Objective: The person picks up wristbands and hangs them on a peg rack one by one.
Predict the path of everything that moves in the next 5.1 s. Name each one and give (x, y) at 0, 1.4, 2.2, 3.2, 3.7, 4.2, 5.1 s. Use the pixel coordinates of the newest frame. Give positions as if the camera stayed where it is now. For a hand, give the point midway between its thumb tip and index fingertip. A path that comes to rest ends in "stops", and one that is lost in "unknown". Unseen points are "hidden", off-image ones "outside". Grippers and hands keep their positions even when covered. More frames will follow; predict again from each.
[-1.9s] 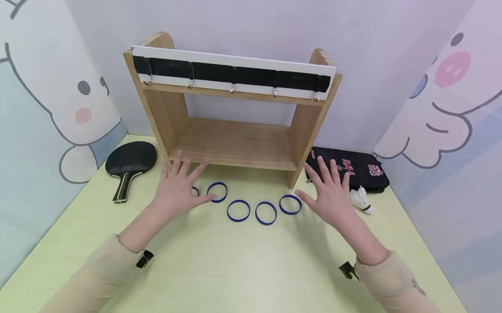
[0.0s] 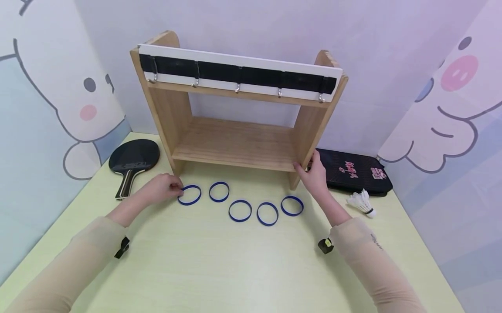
blue wristband: (189, 195) (184, 180) (174, 138) (151, 90) (154, 95) (159, 96) (159, 96)
left hand: (179, 194) (178, 171) (160, 125) (128, 71) (129, 79) (134, 90) (205, 178)

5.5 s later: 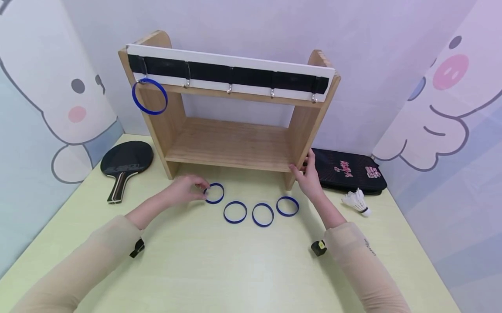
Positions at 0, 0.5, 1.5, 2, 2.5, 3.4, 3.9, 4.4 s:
blue wristband: (214, 193) (214, 193) (215, 186) (209, 184) (201, 162) (186, 100) (185, 97) (188, 101)
left hand: (206, 195) (205, 202) (208, 193) (204, 184) (194, 153) (167, 87) (166, 82) (168, 89)

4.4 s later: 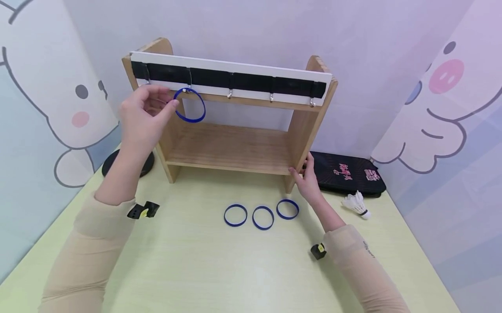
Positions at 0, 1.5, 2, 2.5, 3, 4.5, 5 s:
blue wristband: (235, 215) (235, 215) (235, 215) (235, 215) (236, 214) (237, 199) (239, 188)
left hand: (170, 94) (226, 182) (231, 194) (233, 202) (233, 210) (238, 190) (237, 180)

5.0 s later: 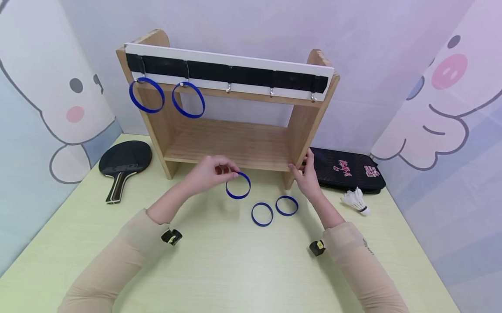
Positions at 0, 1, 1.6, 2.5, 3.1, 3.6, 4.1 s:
blue wristband: (238, 185) (233, 136) (227, 102) stops
left hand: (236, 177) (217, 122) (207, 97) (205, 103) (233, 149) (252, 181) (261, 204)

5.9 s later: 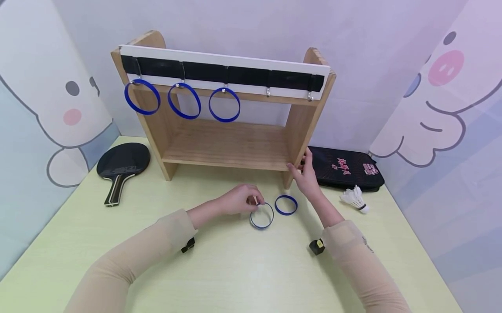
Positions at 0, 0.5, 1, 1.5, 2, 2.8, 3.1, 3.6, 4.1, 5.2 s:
blue wristband: (262, 216) (259, 210) (256, 199) (255, 185) (259, 171) (267, 124) (269, 107) (267, 104) (266, 111) (264, 108)
left hand: (260, 209) (261, 203) (262, 191) (259, 173) (261, 160) (258, 109) (260, 93) (263, 92) (263, 96) (275, 151)

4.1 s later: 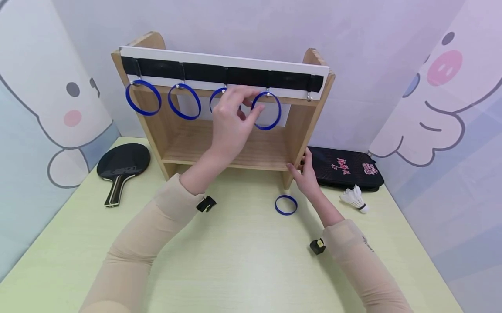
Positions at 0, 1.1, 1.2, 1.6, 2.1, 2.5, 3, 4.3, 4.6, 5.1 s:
blue wristband: (286, 205) (286, 205) (286, 205) (286, 205) (286, 205) (286, 205) (286, 205) (278, 207) (276, 206) (277, 200)
left hand: (262, 96) (275, 151) (275, 156) (276, 182) (277, 205) (278, 208) (278, 210) (273, 207) (274, 206) (275, 199)

